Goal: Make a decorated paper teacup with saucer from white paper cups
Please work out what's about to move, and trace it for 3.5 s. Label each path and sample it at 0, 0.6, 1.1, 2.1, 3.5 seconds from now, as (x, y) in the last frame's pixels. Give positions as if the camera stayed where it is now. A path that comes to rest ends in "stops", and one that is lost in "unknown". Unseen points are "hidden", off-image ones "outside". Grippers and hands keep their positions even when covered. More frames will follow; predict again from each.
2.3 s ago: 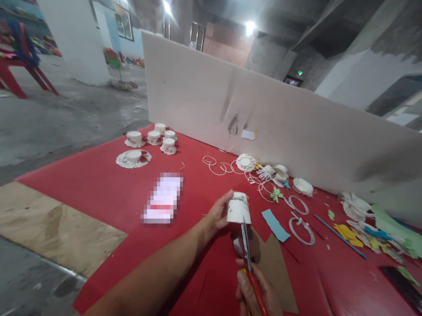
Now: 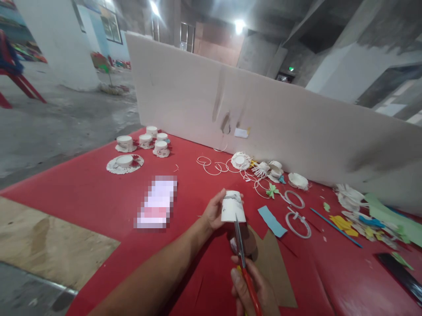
white patterned paper cup: (233, 206) (233, 207) (233, 206) (234, 209) (235, 216)

